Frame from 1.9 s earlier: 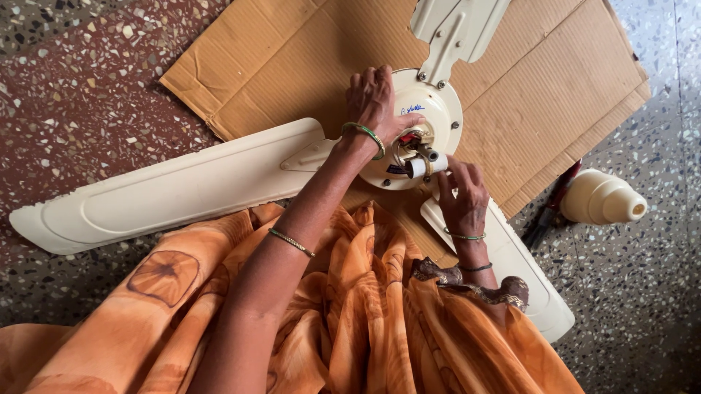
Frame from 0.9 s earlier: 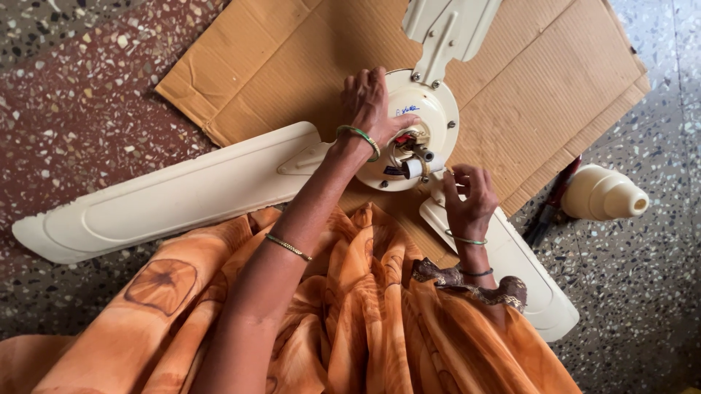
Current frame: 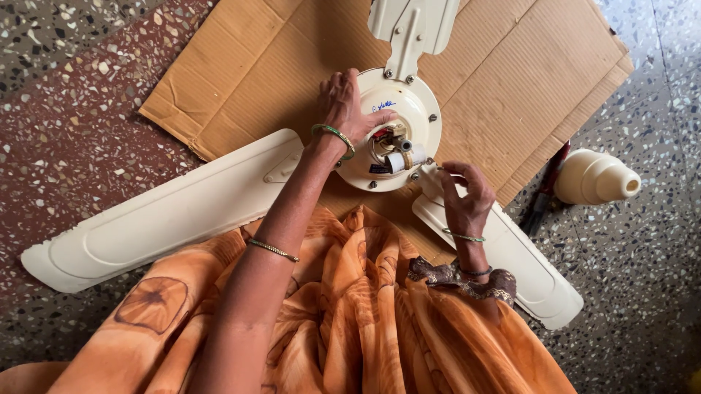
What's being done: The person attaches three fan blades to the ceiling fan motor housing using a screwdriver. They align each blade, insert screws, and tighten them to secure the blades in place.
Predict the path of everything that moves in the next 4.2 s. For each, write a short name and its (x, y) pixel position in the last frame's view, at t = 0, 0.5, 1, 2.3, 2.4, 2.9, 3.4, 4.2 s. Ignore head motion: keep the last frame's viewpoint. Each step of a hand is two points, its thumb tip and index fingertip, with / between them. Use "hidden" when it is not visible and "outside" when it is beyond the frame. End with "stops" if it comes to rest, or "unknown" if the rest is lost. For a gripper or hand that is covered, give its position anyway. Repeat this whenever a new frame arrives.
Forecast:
cream fan blade: (504, 256) (513, 253) (526, 248) (517, 245) stops
right hand: (444, 171)/(446, 168) (486, 169)/(484, 169) (482, 159)/(481, 157) (439, 166)/(439, 162) (436, 167)/(435, 163) (429, 170)/(430, 166) (440, 172)/(446, 167) (432, 167)/(432, 163)

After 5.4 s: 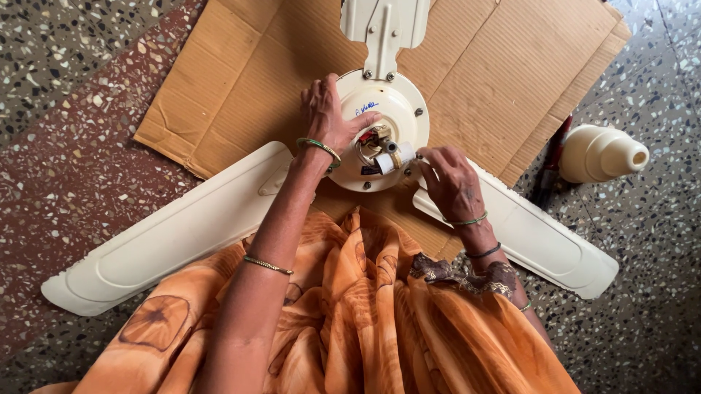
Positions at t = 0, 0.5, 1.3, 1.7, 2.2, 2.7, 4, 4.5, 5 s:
dark-handled screwdriver: hidden hidden hidden hidden hidden hidden (503, 304) (510, 309) (635, 312)
cream ceiling fan motor: (373, 131) (373, 130) (373, 130) (373, 130) (375, 130) (375, 129) (405, 144) (401, 141) (389, 137)
small metal screw: (419, 155) (420, 154) (418, 152) (418, 154) (419, 153) (419, 153) (442, 149) stops
left hand: (381, 120)/(341, 86) (380, 120)/(340, 84) (379, 119)/(340, 84) (380, 119)/(340, 83) (380, 119)/(340, 83) (380, 119)/(340, 83) (385, 116)/(360, 95) (391, 108)/(360, 81) (390, 96)/(352, 53)
right hand: (420, 166)/(422, 156) (419, 165)/(425, 153) (418, 159)/(427, 158) (417, 161)/(424, 154) (416, 159)/(423, 154) (417, 157)/(425, 153) (516, 307)/(529, 303) (509, 314)/(521, 307) (630, 332)/(645, 305)

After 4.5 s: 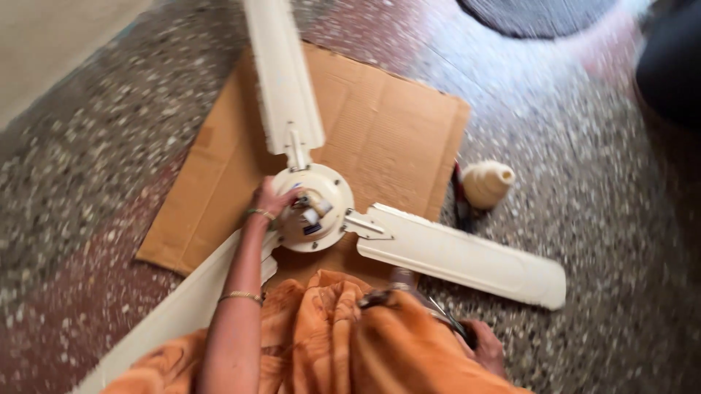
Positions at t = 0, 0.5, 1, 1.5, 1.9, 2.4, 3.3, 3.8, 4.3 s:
dark-handled screwdriver: (453, 323) (421, 230) (336, 189) (332, 187) (330, 188) (342, 187) (328, 184) (317, 181) (313, 182)
cream ceiling fan motor: (310, 208) (296, 205) (287, 195) (280, 191) (282, 192) (284, 190) (278, 191) (275, 190) (270, 189)
small metal screw: (349, 212) (349, 212) (349, 212) (344, 198) (342, 197) (345, 195) (333, 196) (323, 194) (315, 191)
left hand: (301, 191)/(278, 182) (294, 182)/(264, 165) (281, 182)/(259, 166) (277, 182)/(256, 166) (280, 181)/(257, 166) (282, 182)/(257, 165) (341, 247)/(335, 258) (319, 218)/(340, 212) (327, 214)/(333, 211)
right hand: (453, 327)/(461, 317) (426, 245)/(424, 223) (340, 196)/(336, 186) (337, 193)/(333, 184) (334, 194)/(332, 186) (334, 194)/(359, 190) (325, 187)/(328, 178) (314, 188)/(315, 176) (310, 187)/(316, 179)

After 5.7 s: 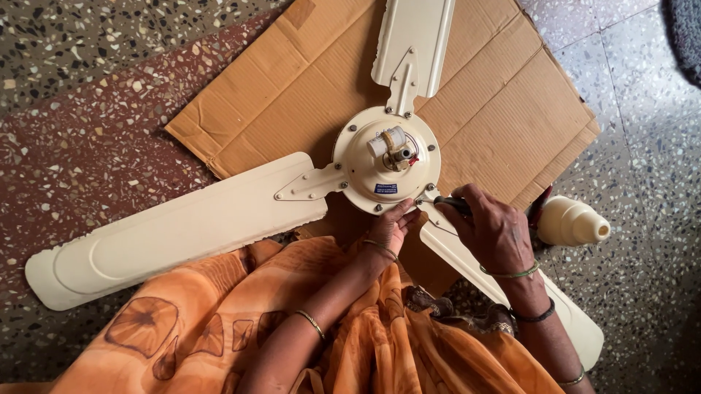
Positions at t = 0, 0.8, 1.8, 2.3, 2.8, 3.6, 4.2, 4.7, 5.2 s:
cream ceiling fan motor: (387, 160) (387, 160) (387, 160) (388, 160) (386, 160) (385, 158) (403, 158) (409, 162) (409, 162)
left hand: (409, 202)/(411, 196) (408, 202)/(410, 196) (409, 202)/(411, 197) (409, 202)/(412, 198) (408, 203)/(410, 198) (411, 204)/(406, 197) (418, 224)/(412, 216) (418, 208)/(424, 203) (420, 205)/(422, 202)
right hand: (439, 208)/(457, 199) (437, 208)/(449, 197) (439, 207)/(454, 185) (447, 209)/(456, 180) (450, 213)/(456, 196) (441, 211)/(461, 198) (452, 210)/(460, 193) (449, 219)/(465, 210) (450, 226)/(465, 206)

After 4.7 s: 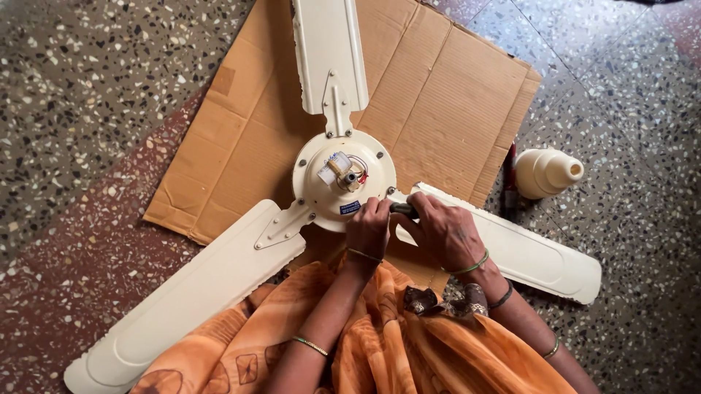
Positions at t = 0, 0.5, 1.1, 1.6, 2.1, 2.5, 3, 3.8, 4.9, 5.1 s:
dark-handled screwdriver: (402, 209) (401, 211) (403, 212) (404, 210) (404, 209) (402, 210) (401, 210) (403, 210) (407, 208) (418, 196)
right hand: (400, 219)/(412, 205) (401, 225)/(408, 202) (409, 224)/(413, 210) (405, 220)/(415, 206) (406, 217)/(415, 207) (414, 220)/(412, 203) (407, 222)/(410, 207) (406, 218)/(423, 208) (412, 220)/(423, 207) (419, 207)/(432, 193)

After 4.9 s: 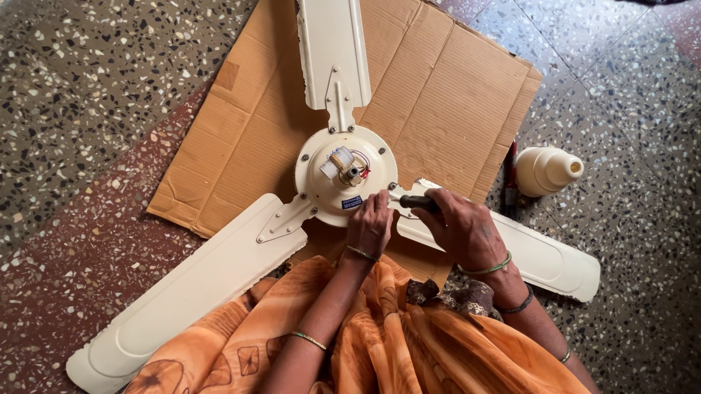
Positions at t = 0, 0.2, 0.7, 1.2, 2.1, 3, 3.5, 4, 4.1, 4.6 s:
dark-handled screwdriver: (413, 201) (424, 189) (417, 188) (415, 187) (406, 188) (415, 190) (412, 187) (417, 185) (419, 184) (412, 184)
left hand: (390, 209)/(384, 190) (386, 207)/(385, 191) (396, 195)/(389, 185) stops
right hand: (418, 213)/(428, 200) (425, 199)/(437, 186) (419, 197)/(433, 183) (417, 196)/(431, 184) (411, 192)/(415, 191) (414, 199)/(424, 187) (414, 193)/(422, 178) (412, 179)/(433, 186) (414, 177)/(442, 188) (412, 188)/(422, 179)

